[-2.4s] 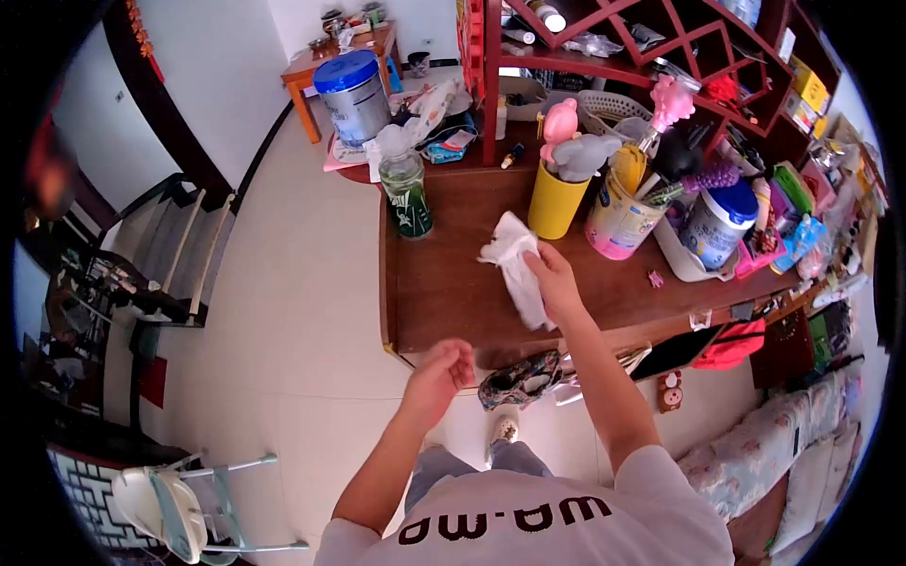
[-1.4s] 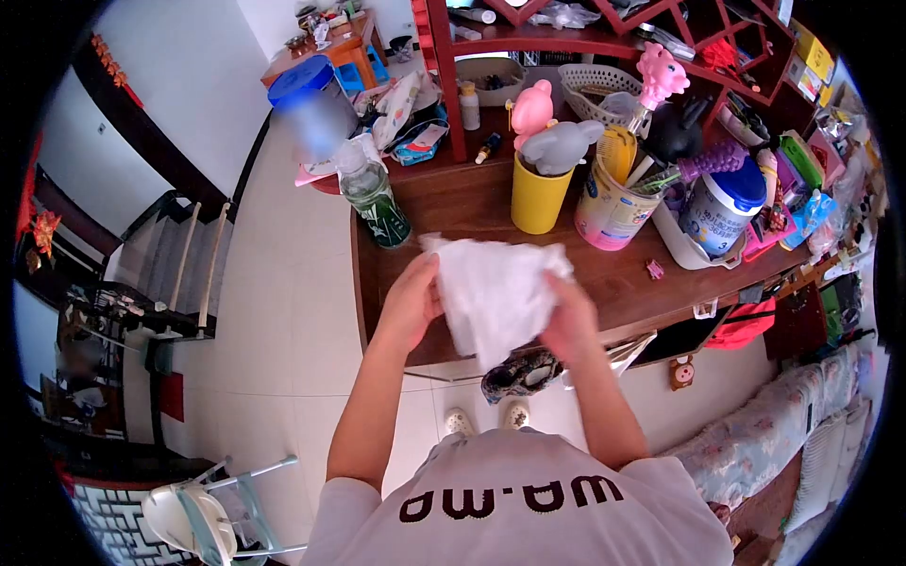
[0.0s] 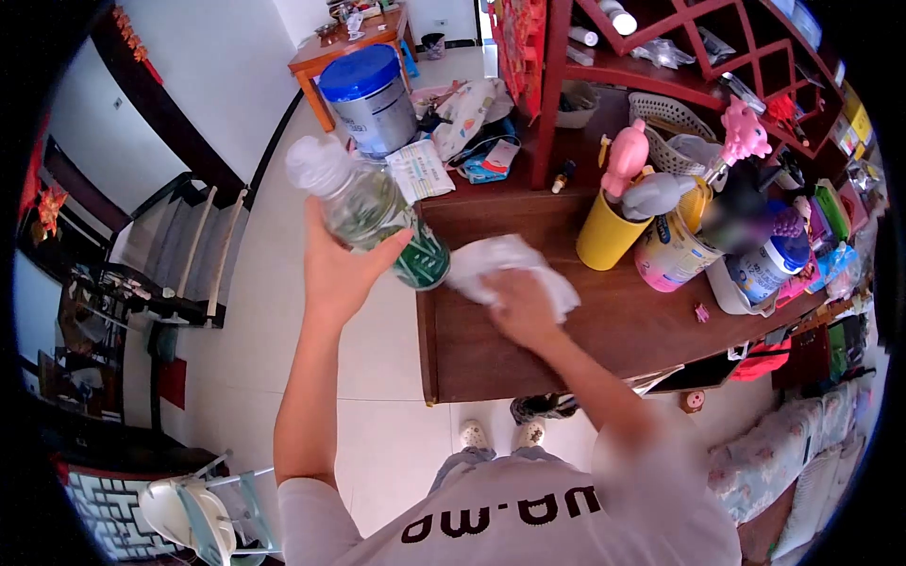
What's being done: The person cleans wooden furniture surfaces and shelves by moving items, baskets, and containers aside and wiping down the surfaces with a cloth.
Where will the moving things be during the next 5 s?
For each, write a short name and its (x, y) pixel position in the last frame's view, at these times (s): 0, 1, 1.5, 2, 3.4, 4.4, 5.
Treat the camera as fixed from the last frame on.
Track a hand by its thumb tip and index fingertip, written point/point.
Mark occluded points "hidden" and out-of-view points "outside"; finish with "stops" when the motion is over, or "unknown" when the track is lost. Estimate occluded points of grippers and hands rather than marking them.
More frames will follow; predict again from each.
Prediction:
white cloth: (510, 275) (496, 355) (527, 351) (497, 359) (570, 340) (562, 259) (593, 251)
clear bottle with green label: (374, 218) (425, 263) (469, 222) (465, 224) (644, 217) stops
yellow cup with pink and gray toys: (609, 232) (609, 232) (609, 232) (609, 232) (609, 232) (542, 263) (509, 283)
left hand: (407, 234)/(352, 186) (462, 276)/(400, 206) (484, 231)/(435, 185) (481, 231)/(428, 186) (550, 317)/(542, 275) (549, 281)/(500, 229) (529, 298)/(458, 254)
right hand: (490, 308)/(488, 278) (488, 393)/(467, 378) (524, 394)/(504, 370) (475, 410)/(462, 383) (551, 380)/(545, 353) (525, 290)/(524, 260) (560, 255)/(575, 231)

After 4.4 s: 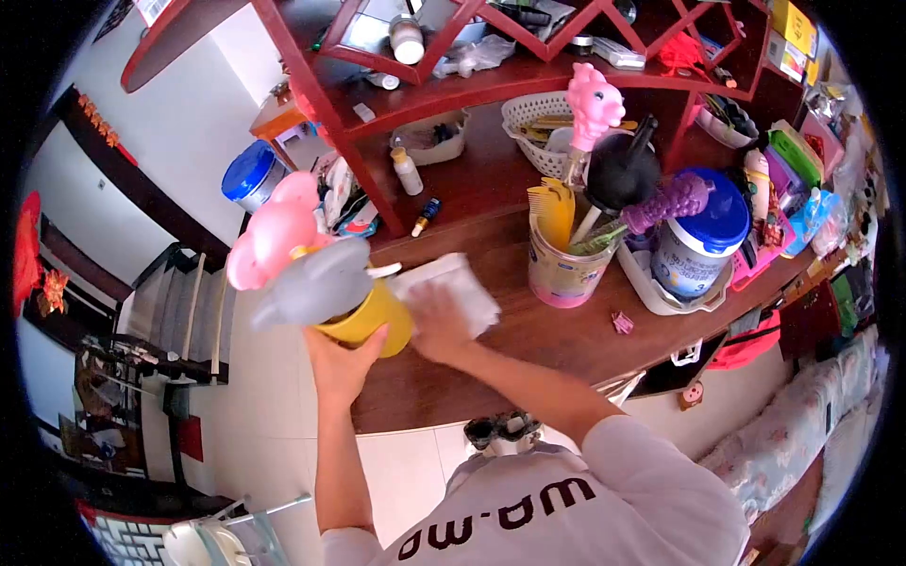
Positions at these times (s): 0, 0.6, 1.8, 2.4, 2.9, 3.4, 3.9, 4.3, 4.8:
white cloth: (447, 294) (483, 279) (510, 320) (491, 323) (491, 322) (491, 322) (514, 338) (534, 350) (476, 351)
yellow cup with pink and gray toys: (365, 316) (335, 338) (391, 288) stops
yellow and pink tin holding toy wands: (569, 262) (569, 262) (569, 262) (569, 262) (569, 262) (569, 262) (569, 262) (552, 270) (421, 309)
left hand: (377, 330)/(321, 295) (347, 349)/(297, 319) (418, 315)/(402, 284) (433, 197)/(432, 195) (418, 198)/(413, 199) (385, 127)/(408, 101) (571, 304)/(586, 260) (535, 291)/(525, 264) (369, 365)/(333, 331)
right hand: (411, 330)/(409, 302) (448, 290)/(460, 264) (490, 351)/(481, 323) (473, 360)/(464, 333) unknown

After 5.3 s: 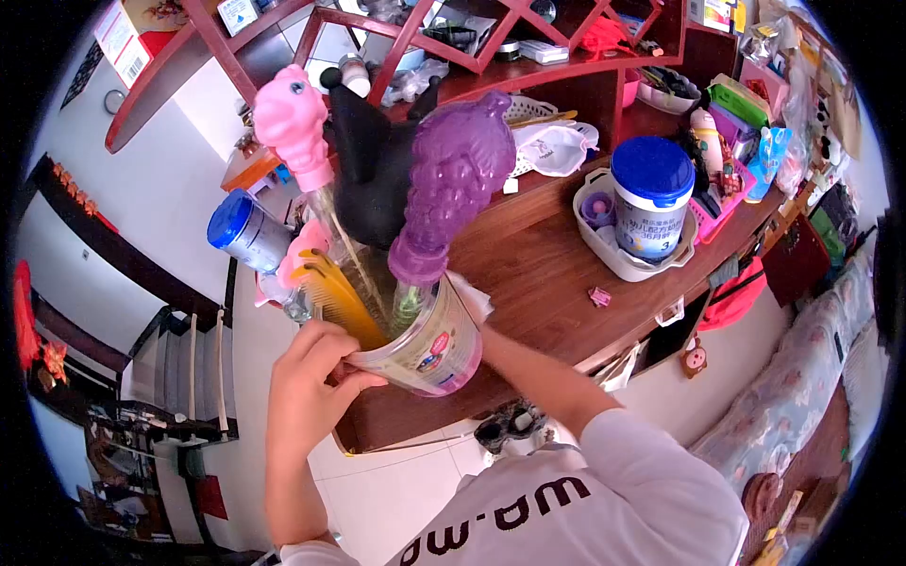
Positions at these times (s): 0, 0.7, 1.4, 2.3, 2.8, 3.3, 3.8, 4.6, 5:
white cloth: (470, 300) (512, 334) (528, 342) (548, 328) (514, 253) (517, 280) (504, 322) (532, 295) (360, 360)
yellow and pink tin holding toy wands: (422, 344) (447, 280) (428, 291) stops
small pink hair clip: (599, 297) (599, 297) (599, 297) (549, 285) (457, 369) hidden hidden hidden (307, 364)
left hand: (382, 385)/(350, 354) (427, 301)/(412, 282) (487, 321)/(484, 297) (544, 288)/(547, 275) (448, 364)/(454, 346) (386, 367)/(383, 357) (354, 364)/(356, 350) (349, 362)/(345, 352) (311, 367)/(305, 350)
right hand: (426, 292)/(426, 294) (508, 376)/(494, 351) (505, 389)/(493, 365) (526, 356)/(516, 330) (503, 273)/(493, 255) (508, 313)/(498, 295) (509, 354)/(490, 338) (532, 331)/(521, 312) (356, 392)/(345, 374)

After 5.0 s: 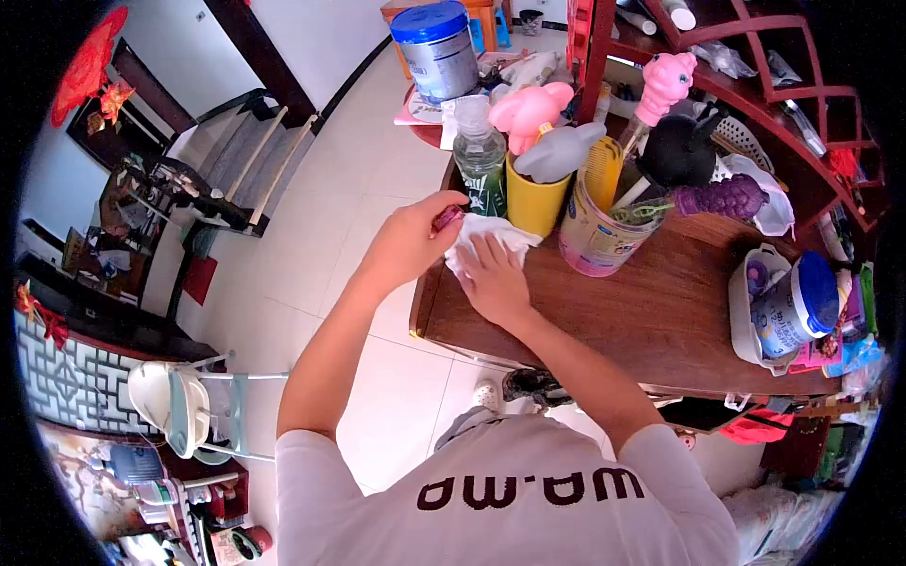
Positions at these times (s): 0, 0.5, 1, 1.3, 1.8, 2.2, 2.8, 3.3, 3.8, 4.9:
white cloth: (490, 246) (539, 318) (528, 322) (642, 292) (666, 291) (524, 313) (565, 311) (718, 356) (745, 390) (764, 295)
small pink hair clip: (447, 218) (464, 252) (473, 254) (477, 255) (484, 257) (477, 255) (468, 252) stops
white basket holding a blue-lidded can: (776, 313) (776, 313) (776, 313) (776, 313) (776, 313) (776, 313) (776, 313) (776, 313) (775, 323) (631, 409)
left hand: (457, 225)/(459, 202) (469, 260)/(474, 237) (475, 255)/(477, 254) (467, 265)/(485, 248) (482, 265)/(490, 254) (476, 256)/(475, 251) (537, 293)/(552, 266) (679, 339)/(686, 309) (746, 312)/(734, 292) (550, 442)/(539, 424)
right hand: (463, 274)/(463, 249) (557, 356)/(542, 343) (538, 361)/(525, 345) (638, 325)/(634, 306) (666, 323)/(666, 304) (516, 361)/(518, 341) (539, 351)/(544, 330) (706, 383)/(715, 370) (751, 414)/(748, 406) (751, 274)/(765, 274)

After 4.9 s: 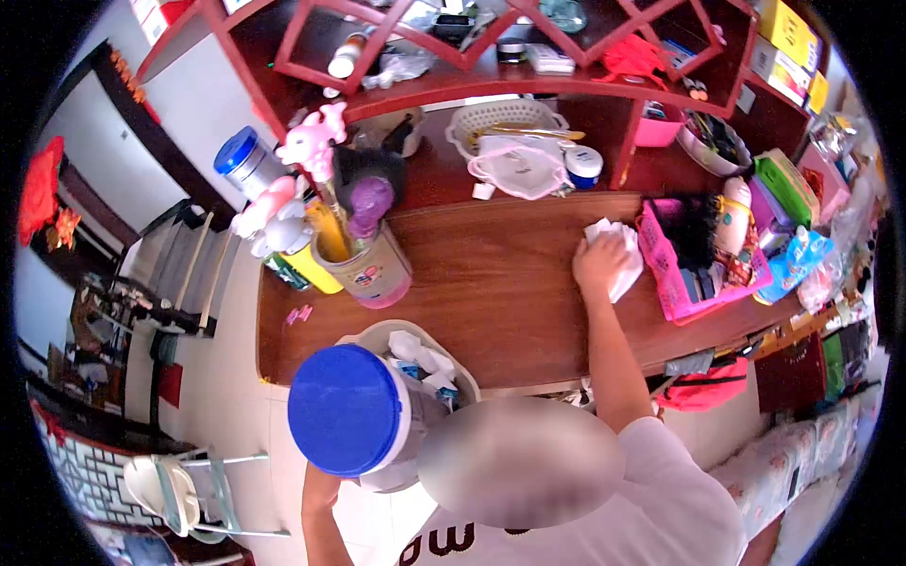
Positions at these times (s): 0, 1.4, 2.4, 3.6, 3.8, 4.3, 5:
white cloth: (614, 256) (593, 304) (641, 316) (620, 290) (614, 334) (756, 352) (709, 304)
white basket holding a blue-lidded can: (399, 413) (449, 349) (468, 286) (486, 287) (510, 272) stops
pink basket with child's bottle and items: (704, 255) (704, 255) (704, 255) (704, 255) (704, 255) (731, 257) (668, 314)
left hand: (341, 447)/(343, 435) (378, 372)/(382, 366) (397, 304)/(397, 294) (492, 366)/(501, 360) (639, 312)/(646, 297) (684, 290)/(683, 284) (588, 400)/(583, 361)
right hand: (585, 243)/(609, 235) (571, 310)/(572, 293) (627, 318)/(633, 298) (603, 290)/(602, 286) (598, 355)/(587, 334) (762, 355)/(759, 341) (691, 320)/(687, 297)

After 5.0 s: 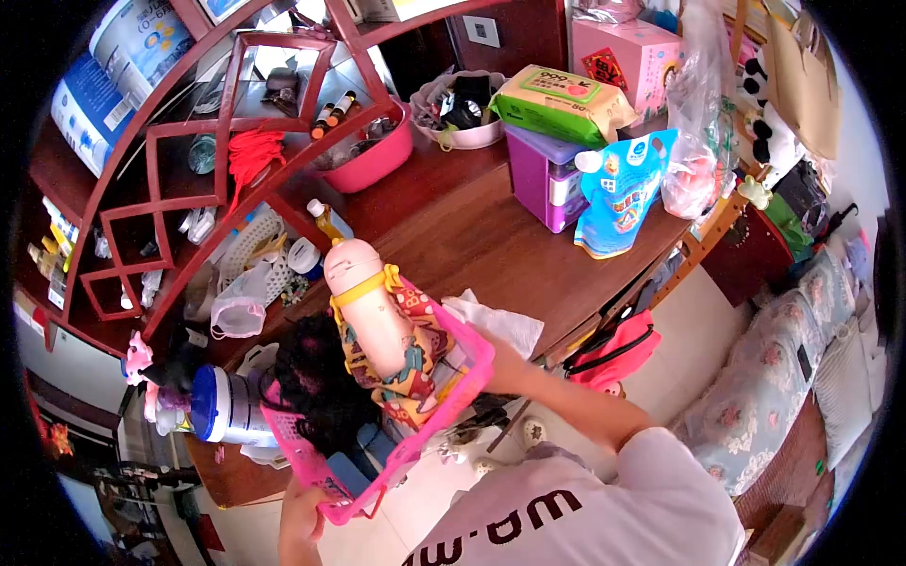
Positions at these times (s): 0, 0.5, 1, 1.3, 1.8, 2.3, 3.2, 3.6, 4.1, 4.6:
white cloth: (493, 324) (454, 306) (432, 284) (463, 306) (525, 348) (578, 293) (672, 271) (662, 247) (621, 246) (611, 233)
pink basket with child's bottle and items: (377, 396) (378, 404) (357, 403) (364, 371) (404, 328) (394, 321) stops
blue refill pouch: (621, 192) (621, 192) (621, 192) (621, 192) (621, 192) (621, 192) (621, 192) (599, 201) (483, 196) (466, 187)
left hand: (328, 492)/(322, 459) (338, 502)/(332, 467) (313, 506)/(309, 474) (316, 471)/(313, 435) (346, 403)/(349, 367) (335, 384)/(337, 361) (595, 227)/(577, 203) (563, 208)/(556, 199) (452, 209)/(437, 204) (437, 208)/(421, 192)
right hand: (466, 358)/(455, 332) (430, 300)/(432, 287) (400, 301)/(408, 285) (388, 417)/(370, 401) (494, 370)/(488, 357) (574, 315)/(566, 295) (685, 264)/(675, 254) (668, 243)/(661, 230) (617, 265)/(607, 247) (594, 245)/(594, 224)

